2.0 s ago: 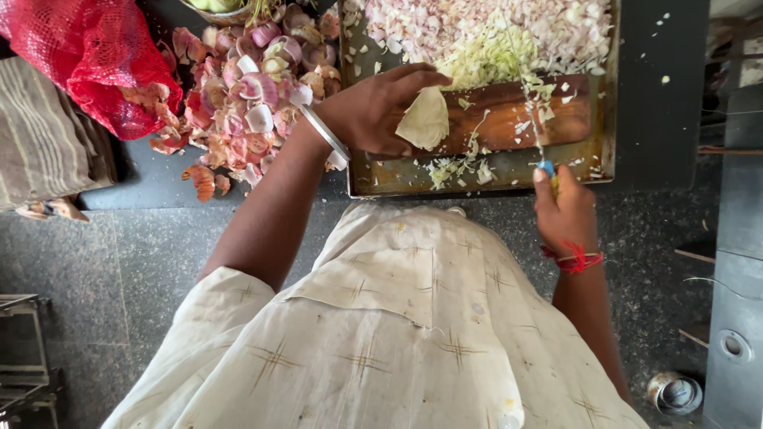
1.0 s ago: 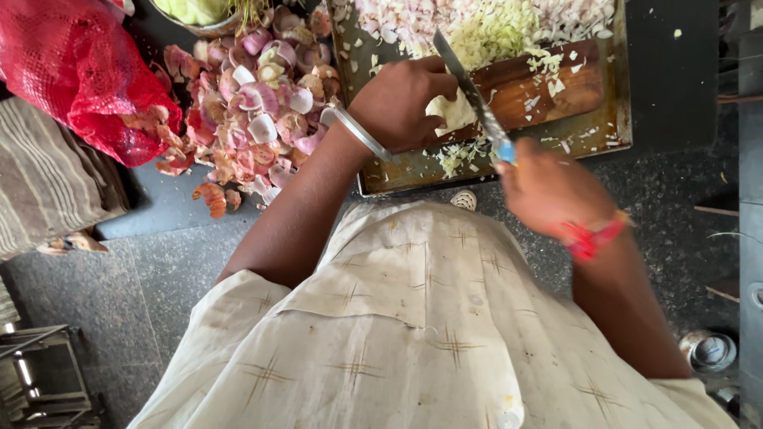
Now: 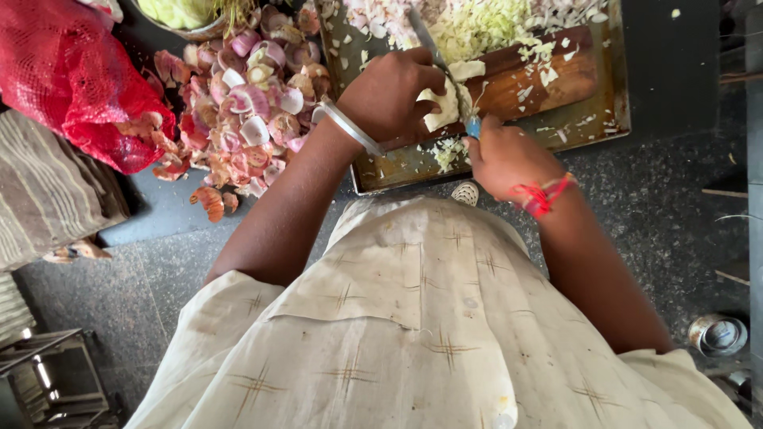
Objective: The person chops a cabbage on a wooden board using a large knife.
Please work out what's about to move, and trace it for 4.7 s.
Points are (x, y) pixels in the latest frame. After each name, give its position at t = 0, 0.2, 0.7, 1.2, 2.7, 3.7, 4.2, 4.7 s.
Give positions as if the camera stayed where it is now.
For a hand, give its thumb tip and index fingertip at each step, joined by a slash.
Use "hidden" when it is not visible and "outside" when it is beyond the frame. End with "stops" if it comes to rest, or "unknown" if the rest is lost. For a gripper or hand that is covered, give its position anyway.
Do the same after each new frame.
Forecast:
large knife with blue and yellow handle: (453, 86) (459, 77) (444, 81) (450, 73) (464, 101) (450, 95) (429, 94) (454, 86)
pale green cabbage piece: (445, 104) (446, 102) (447, 101) (447, 98) (450, 101) (446, 98) (452, 92) (460, 88)
right hand: (470, 142)/(491, 149) (482, 139)/(506, 140) (454, 141)/(475, 151) (474, 140)/(496, 152) (486, 163)/(517, 183) (470, 153)/(496, 168) (443, 149)/(470, 152) (472, 150)/(496, 157)

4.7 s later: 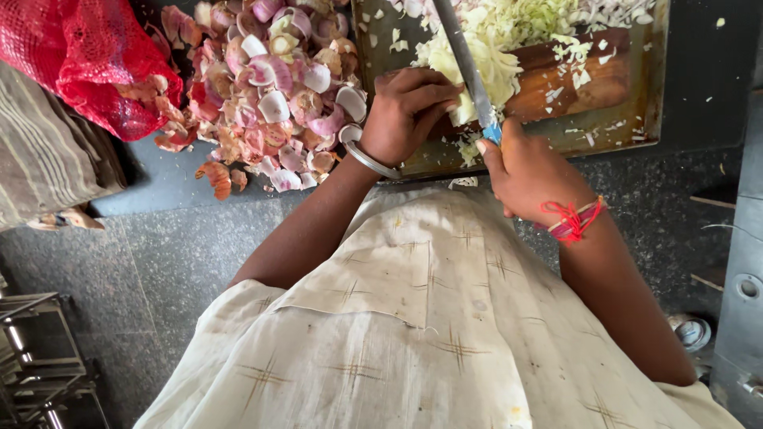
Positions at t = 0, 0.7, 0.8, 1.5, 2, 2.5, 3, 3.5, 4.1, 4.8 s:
large knife with blue and yellow handle: (471, 76) (478, 113) (472, 111) (450, 112) (446, 95) (601, 97) (588, 97) (591, 112) (594, 101) (562, 101)
pale green cabbage piece: (477, 79) (470, 91) (467, 93) (452, 94) (464, 95) (474, 87) (455, 70) (429, 78) (471, 86) (517, 81)
left hand: (455, 104)/(457, 90) (451, 111)/(449, 99) (449, 111)/(445, 101) (432, 112)/(429, 103) (431, 113)/(429, 105) (435, 93)/(424, 60) (476, 69)/(462, 24) (431, 89)/(438, 79) (461, 125)/(482, 105) (520, 119)/(535, 65)
right hand: (482, 144)/(505, 154) (497, 186)/(524, 197) (492, 182)/(524, 198) (464, 173)/(491, 183) (461, 163)/(485, 176) (584, 179)/(602, 188) (597, 182)/(611, 182) (597, 191)/(613, 194) (595, 180)/(608, 189) (566, 178)/(581, 166)

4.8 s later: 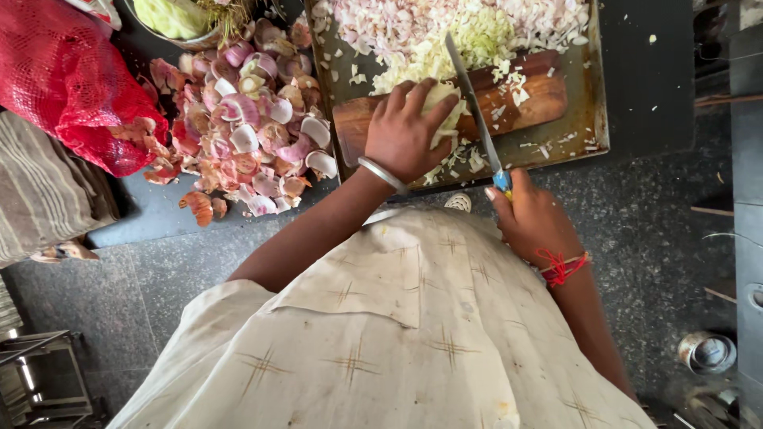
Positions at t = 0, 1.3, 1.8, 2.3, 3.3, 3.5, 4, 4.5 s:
large knife with blue and yellow handle: (480, 124) (447, 82) (420, 90) (420, 90) (423, 86) (433, 85) (446, 81) (411, 92)
pale green cabbage piece: (441, 110) (421, 105) (425, 107) (430, 106) (423, 113) (414, 114) stops
left hand: (449, 142)/(453, 95) (413, 106)/(404, 97) (416, 109)/(408, 97) (417, 105)/(408, 94) (414, 106)/(406, 86) (402, 98)/(381, 64) (404, 142)/(397, 95) (403, 135)/(402, 109)
right hand: (492, 190)/(508, 179) (460, 140)/(476, 138) (435, 143)/(456, 140) (427, 147)/(451, 141) (435, 138)/(458, 148) (442, 137)/(465, 136) (454, 141)/(477, 140) (431, 147)/(452, 150)

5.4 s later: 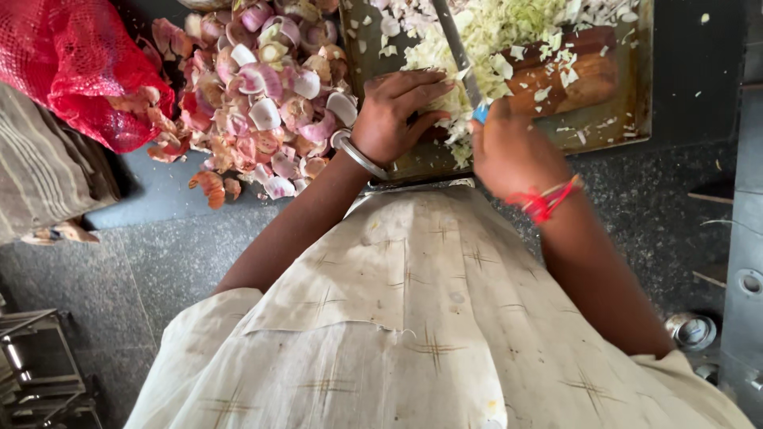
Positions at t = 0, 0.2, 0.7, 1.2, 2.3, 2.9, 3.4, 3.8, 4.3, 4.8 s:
large knife with blue and yellow handle: (463, 64) (450, 70) (455, 76) (466, 61) (462, 68) (470, 68) (451, 74) (477, 64) (451, 69) (476, 66)
pale green cabbage piece: (463, 91) (464, 89) (474, 85) (469, 82) (467, 85) (467, 82) (462, 88) (463, 81) (474, 75) (466, 79)
left hand: (445, 117)/(448, 86) (444, 114)/(444, 79) (442, 111)/(445, 86) (442, 109)/(443, 98) (436, 103)/(442, 95) (437, 103)/(441, 94) (441, 102)/(447, 91) (442, 97)/(436, 86) (440, 102)/(438, 88) (445, 104)/(434, 90)
right hand: (479, 129)/(502, 125) (466, 127)/(487, 130) (467, 136)/(491, 125) (483, 127)/(507, 121) (474, 129)/(499, 126) (477, 126)/(497, 129) (468, 131)/(490, 128) (488, 122)/(510, 124) (466, 129)/(490, 123) (487, 130)/(515, 130)

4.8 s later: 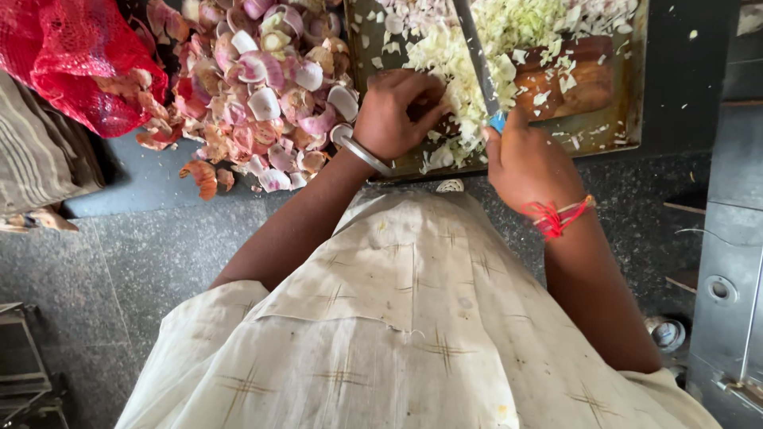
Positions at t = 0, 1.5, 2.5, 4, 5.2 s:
large knife with blue and yellow handle: (480, 69) (459, 79) (456, 82) (478, 69) (476, 87)
pale green cabbage piece: (470, 81) (479, 78) (486, 79) (482, 81) (475, 81)
left hand: (448, 105)/(437, 90) (447, 96)/(445, 90) (448, 98)/(447, 89) (447, 104)/(447, 74) (319, 70)/(297, 27)
right hand: (487, 134)/(515, 135) (470, 133)/(497, 125) (477, 138)/(502, 131) (489, 130)/(507, 133) (483, 150)/(503, 146)

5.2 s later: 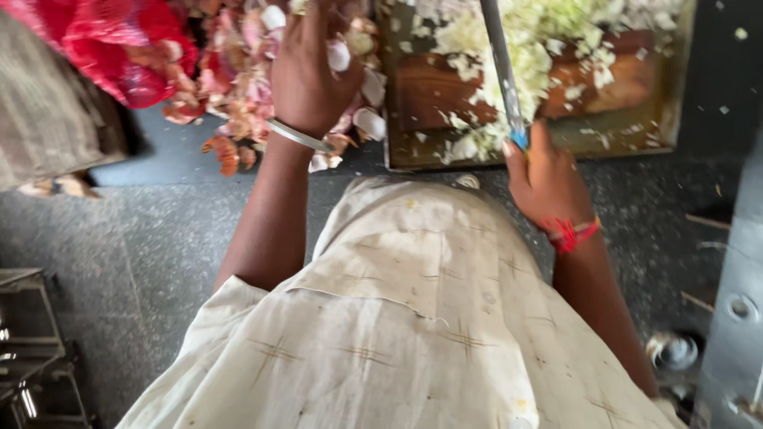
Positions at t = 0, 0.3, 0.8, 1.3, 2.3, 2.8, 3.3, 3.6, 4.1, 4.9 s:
large knife with blue and yellow handle: (505, 79) (539, 70) (605, 77) (543, 96) (536, 91) (542, 92) (552, 103) (545, 101) (532, 101) (562, 105)
pale green cabbage piece: (508, 67) (508, 67) (508, 67) (508, 67) (508, 67) (508, 67) (435, 44) (438, 53) (438, 53) (428, 40)
left hand: (351, 52)/(334, 5) (288, 39)/outside (477, 143)/(502, 83) (408, 151)/(406, 139) (414, 134)/(445, 118) (387, 109)/(411, 101) (403, 112)/(435, 101) (410, 152)/(443, 141) (402, 154)/(409, 146) (451, 108)/(476, 80)
right hand: (507, 143)/(527, 140) (529, 153)/(541, 158) (567, 151)/(572, 149) (547, 163)/(558, 156) (547, 166)/(559, 159) (546, 166)/(559, 159) (543, 172)/(552, 169) (539, 172)/(547, 169) (535, 171)/(542, 169) (554, 174)/(558, 174)

